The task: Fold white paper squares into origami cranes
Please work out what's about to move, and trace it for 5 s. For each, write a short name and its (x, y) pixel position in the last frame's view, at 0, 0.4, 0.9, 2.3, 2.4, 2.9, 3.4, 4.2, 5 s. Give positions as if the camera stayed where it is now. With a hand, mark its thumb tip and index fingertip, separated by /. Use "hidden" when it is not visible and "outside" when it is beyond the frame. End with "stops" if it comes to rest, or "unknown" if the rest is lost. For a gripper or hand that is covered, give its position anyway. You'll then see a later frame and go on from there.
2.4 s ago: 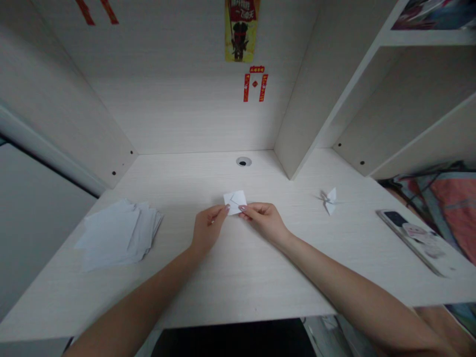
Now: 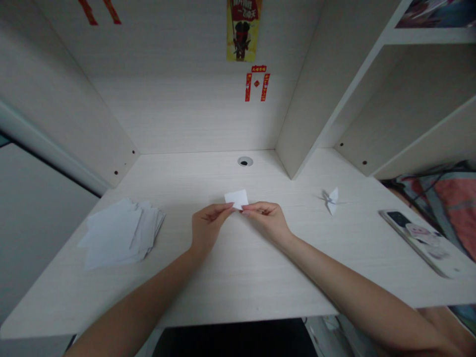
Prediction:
left hand: (233, 210)/(232, 205) (231, 208)/(230, 201) (234, 208)/(231, 204) (231, 205)/(219, 209) (232, 205)/(220, 209) (237, 210)/(236, 203) (237, 210)/(238, 210) (229, 205)/(231, 206) (236, 210)/(237, 217)

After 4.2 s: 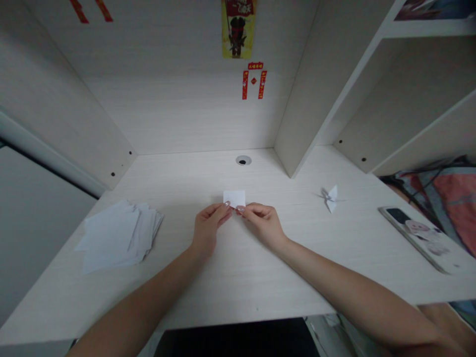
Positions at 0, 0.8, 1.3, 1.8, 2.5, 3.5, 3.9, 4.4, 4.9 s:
left hand: (228, 205)/(229, 206) (234, 210)/(236, 217) (231, 207)/(232, 215) (220, 201)/(222, 209) (233, 212)/(232, 197) (234, 213)/(234, 206) stops
right hand: (241, 210)/(239, 216) (238, 213)/(240, 213) (240, 212)/(238, 214) (247, 207)/(239, 200) (247, 211)/(239, 201) (244, 211)/(241, 210) (243, 210)/(242, 207) (244, 208)/(244, 205) (246, 207)/(247, 202)

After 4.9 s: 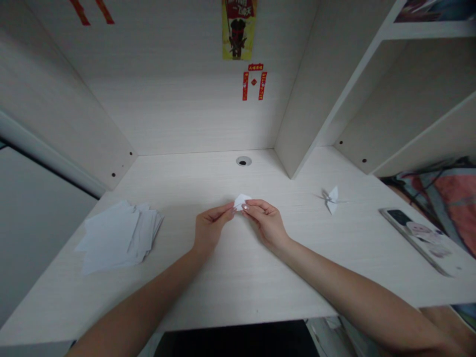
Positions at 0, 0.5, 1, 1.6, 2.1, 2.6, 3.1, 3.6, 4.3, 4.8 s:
left hand: (235, 213)/(234, 204) (236, 212)/(234, 205) (239, 213)/(241, 219) (238, 213)/(242, 216) (237, 213)/(242, 215) (238, 213)/(243, 215) (238, 214)/(240, 219) (236, 213)/(238, 215) stops
right hand: (246, 208)/(247, 203) (246, 208)/(247, 205) (245, 209)/(251, 203) (246, 207)/(249, 193) (242, 214)/(240, 213) (244, 211)/(241, 213) (244, 211)/(244, 217) stops

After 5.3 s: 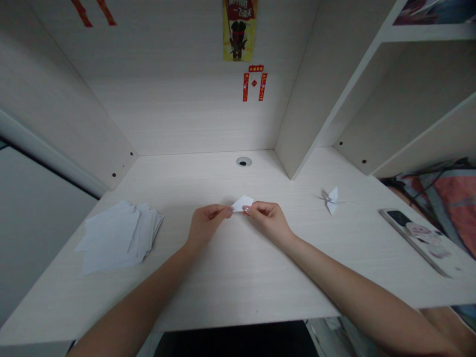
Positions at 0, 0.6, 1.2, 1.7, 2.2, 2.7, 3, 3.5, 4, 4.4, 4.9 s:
left hand: (231, 209)/(232, 212) (236, 213)/(235, 219) (242, 219)/(241, 227) (240, 217)/(244, 212) (233, 210)/(234, 208) (233, 210)/(234, 208) (234, 211)/(235, 209) (232, 210)/(229, 198) (239, 218)/(232, 214) (234, 210)/(229, 200) (236, 213)/(233, 197)
right hand: (245, 209)/(245, 214) (246, 207)/(246, 214) (248, 205)/(252, 214) (247, 208)/(244, 197) (245, 211)/(241, 199) (240, 221)/(239, 206) (239, 221)/(242, 209) (244, 212)/(248, 209) (243, 214)/(248, 209) (244, 212)/(243, 205) (246, 216)/(239, 208)

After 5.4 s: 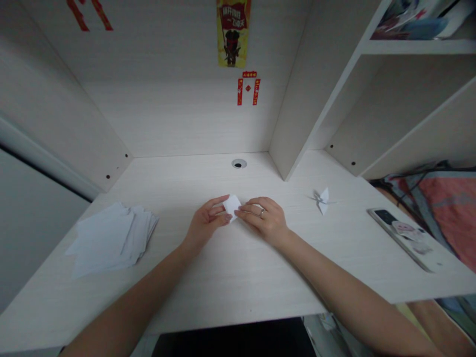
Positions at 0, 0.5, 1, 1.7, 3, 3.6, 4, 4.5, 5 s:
folded white origami paper: (232, 206) (233, 209) (235, 208) (234, 215) (232, 214) (231, 213) (228, 213) stops
left hand: (231, 217)/(228, 197) (234, 221)/(229, 199) (234, 220)/(230, 201) (228, 210)/(232, 207) (239, 223)/(233, 203) stops
right hand: (244, 217)/(235, 215) (242, 215)/(239, 214) (243, 217)/(237, 204) (238, 224)/(230, 214) (243, 216)/(233, 206) (242, 218)/(236, 206) (243, 220)/(232, 207) (240, 219)/(233, 210) (241, 220)/(232, 214)

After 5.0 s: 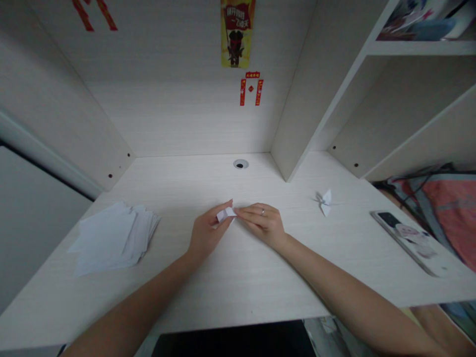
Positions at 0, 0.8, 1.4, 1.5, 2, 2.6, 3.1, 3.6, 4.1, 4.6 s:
right hand: (243, 220)/(234, 215) (245, 219)/(237, 212) (246, 217)/(236, 211) (246, 217)/(236, 210) (246, 218)/(237, 215) (233, 222)/(231, 208) (238, 219)/(233, 203) (234, 220)/(232, 209) (236, 219)/(231, 209) (238, 217)/(232, 204)

